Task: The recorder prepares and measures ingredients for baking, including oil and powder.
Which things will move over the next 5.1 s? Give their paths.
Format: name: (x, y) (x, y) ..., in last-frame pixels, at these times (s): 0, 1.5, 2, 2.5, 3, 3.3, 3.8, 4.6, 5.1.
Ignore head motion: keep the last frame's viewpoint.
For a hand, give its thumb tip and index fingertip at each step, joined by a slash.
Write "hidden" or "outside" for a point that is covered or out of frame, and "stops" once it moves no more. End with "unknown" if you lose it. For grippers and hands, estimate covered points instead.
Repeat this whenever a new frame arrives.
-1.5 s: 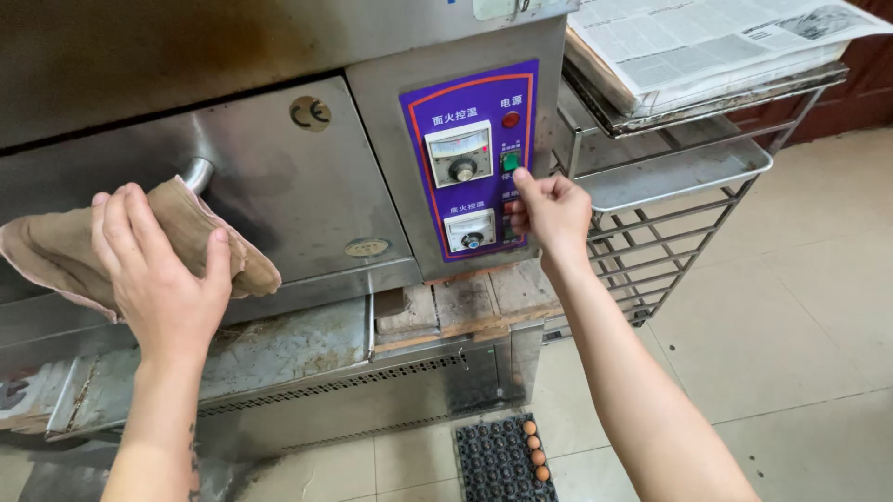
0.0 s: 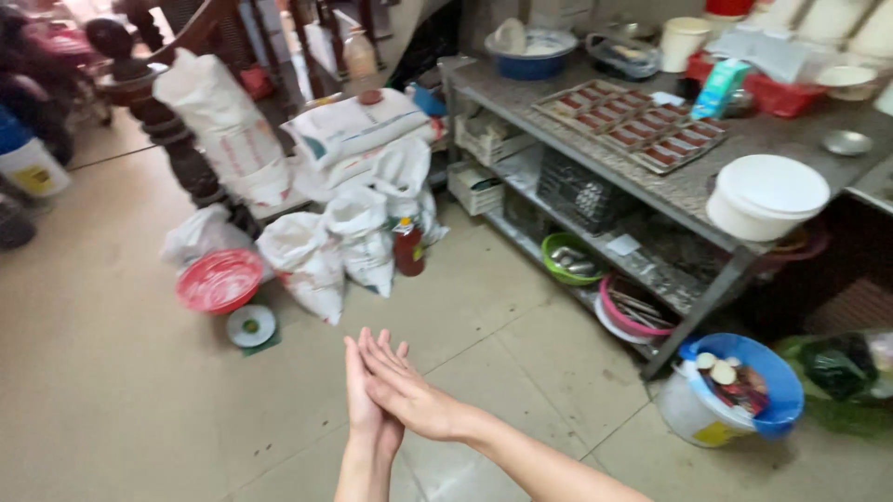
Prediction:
steel two-handled pot: hidden outside outside outside outside outside outside (804, 374) outside
left hand: (348, 347)/(369, 327) outside outside outside outside outside outside outside unknown
right hand: (373, 384)/(357, 346) outside outside outside outside outside outside outside outside

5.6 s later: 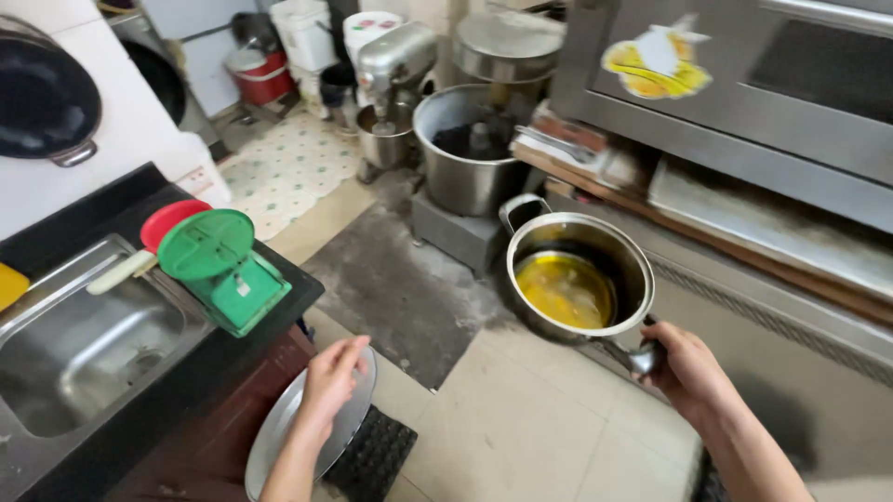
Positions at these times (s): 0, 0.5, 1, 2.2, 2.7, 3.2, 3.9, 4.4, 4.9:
steel two-handled pot: (578, 278) (440, 122) (343, 44) outside (351, 17) (356, 43) (358, 77) stops
red plastic scoop with red handle: hidden hidden hidden (298, 17) (298, 17) (314, 55) (324, 60) (325, 64) (329, 65)
left hand: (360, 345)/(370, 350) (327, 182)/(334, 181) (245, 144)/(250, 148) (202, 18)/(204, 27) (283, 14)/(284, 19) (307, 62)/(305, 67) (318, 68)/(315, 71) stops
right hand: (652, 329)/(642, 340) (484, 146)/(488, 155) (387, 70)/(382, 78) (345, 13)/(343, 18) (353, 24)/(351, 28) (340, 33)/(342, 38) (332, 57)/(335, 62) stops

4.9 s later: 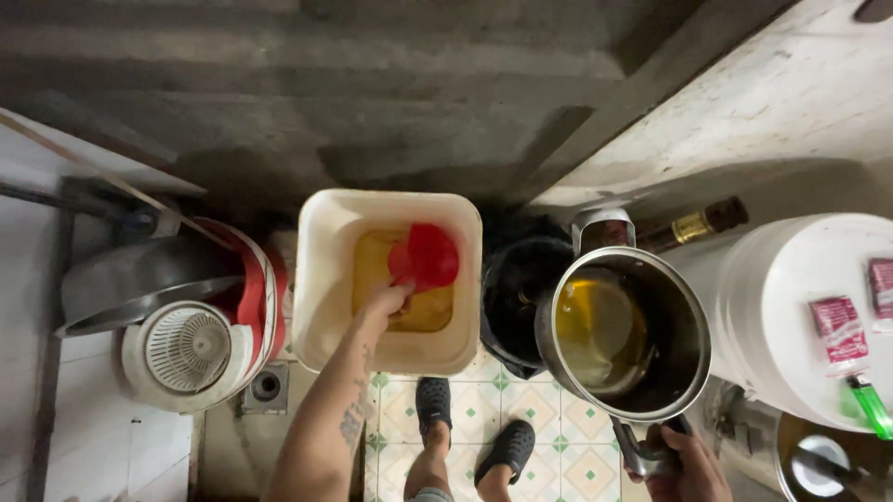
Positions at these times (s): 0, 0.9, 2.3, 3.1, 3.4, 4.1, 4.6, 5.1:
steel two-handled pot: (625, 335) (609, 249) (615, 220) (603, 241) (601, 246) (594, 247) (579, 267) (586, 345)
red plastic scoop with red handle: (426, 257) (338, 234) (270, 194) (300, 212) (270, 176) (269, 195) (265, 217) hidden
left hand: (413, 281)/(416, 283) (270, 280)/(293, 290) (138, 243)/(204, 232) (196, 257)/(232, 246) (141, 263)/(185, 224) (124, 278)/(176, 252) (78, 291)/(138, 266) unknown
right hand: (674, 434)/(655, 414) (665, 332)/(634, 326) (680, 300)/(651, 301) (649, 312)/(645, 323) (645, 321)/(641, 331) (633, 316)/(629, 324) (617, 338)/(615, 337) (636, 440)/(614, 416)

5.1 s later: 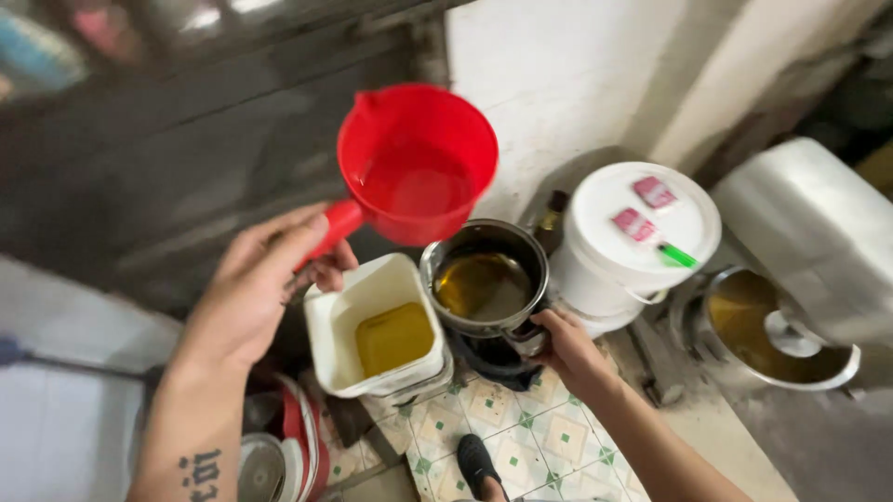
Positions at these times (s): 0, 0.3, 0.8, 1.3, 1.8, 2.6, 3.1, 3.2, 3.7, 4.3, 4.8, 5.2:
steel two-handled pot: (486, 278) (615, 298) outside outside outside hidden hidden hidden hidden hidden hidden hidden
red plastic scoop with red handle: (417, 162) (667, 212) outside outside hidden hidden hidden hidden hidden hidden hidden hidden
left hand: (316, 229)/(351, 221) (560, 239)/(577, 226) outside outside unknown
right hand: (539, 316)/(526, 313) (680, 343)/(667, 347) outside outside outside unknown

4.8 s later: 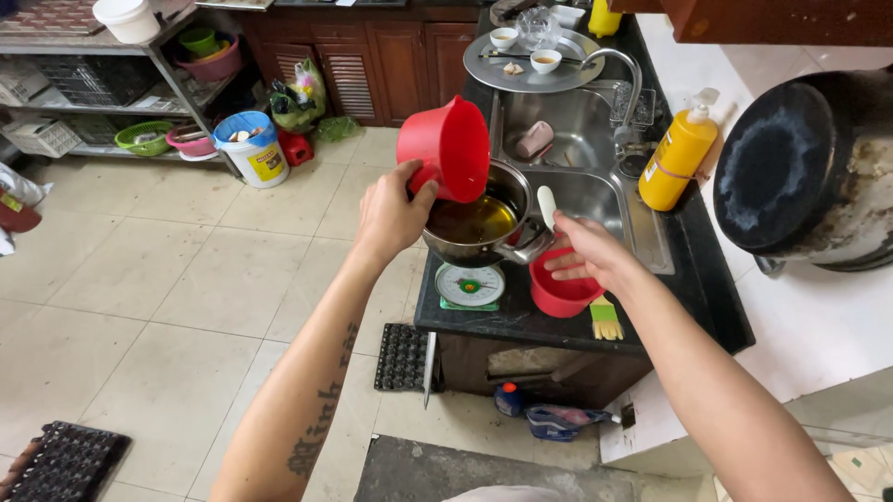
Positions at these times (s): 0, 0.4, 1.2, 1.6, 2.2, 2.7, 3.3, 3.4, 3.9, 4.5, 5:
steel two-handled pot: (479, 218) (479, 218) (479, 218) (479, 218) (479, 218) (479, 218) (479, 218) (479, 218) (476, 208) (428, 314) outside
red plastic scoop with red handle: (444, 151) (448, 150) (448, 146) (457, 143) (461, 142) (463, 141) (464, 148) (462, 147) (437, 146) (401, 249) hidden
left hand: (433, 187)/(421, 165) (440, 191)/(427, 166) (438, 192)/(427, 162) (444, 192)/(435, 160) (447, 195)/(437, 163) (447, 196)/(438, 162) (446, 193)/(436, 167) (444, 190)/(433, 167) (405, 175)/(401, 177) (372, 357)/(339, 335) outside
right hand: (556, 208)/(558, 227) (556, 213)/(556, 226) (557, 212)/(559, 220) (558, 211)/(562, 217) (552, 211)/(554, 219) (549, 212)/(552, 220) (538, 215)/(540, 229) (535, 218)/(538, 230) (509, 226)/(511, 232) (468, 299)/(471, 302) outside

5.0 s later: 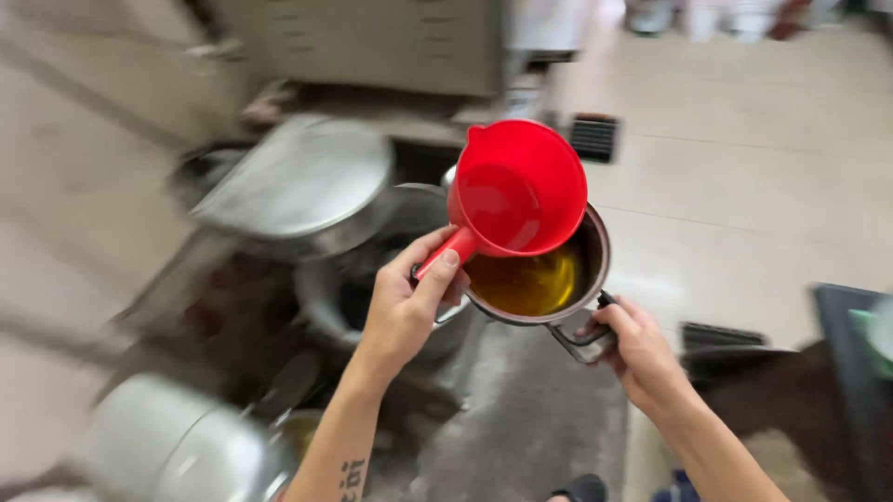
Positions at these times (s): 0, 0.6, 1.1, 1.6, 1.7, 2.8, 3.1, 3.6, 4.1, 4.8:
steel two-handled pot: (532, 265) outside outside outside outside outside outside outside (874, 426) outside
red plastic scoop with red handle: (518, 188) outside outside hidden outside outside outside hidden hidden hidden
green kitchen scale: (876, 335) (876, 335) (876, 335) (876, 335) (876, 335) (876, 335) (876, 335) (876, 335) (876, 335) outside
left hand: (453, 254)/(458, 230) outside outside unknown
right hand: (599, 308)/(598, 313) outside outside outside outside outside outside outside outside outside

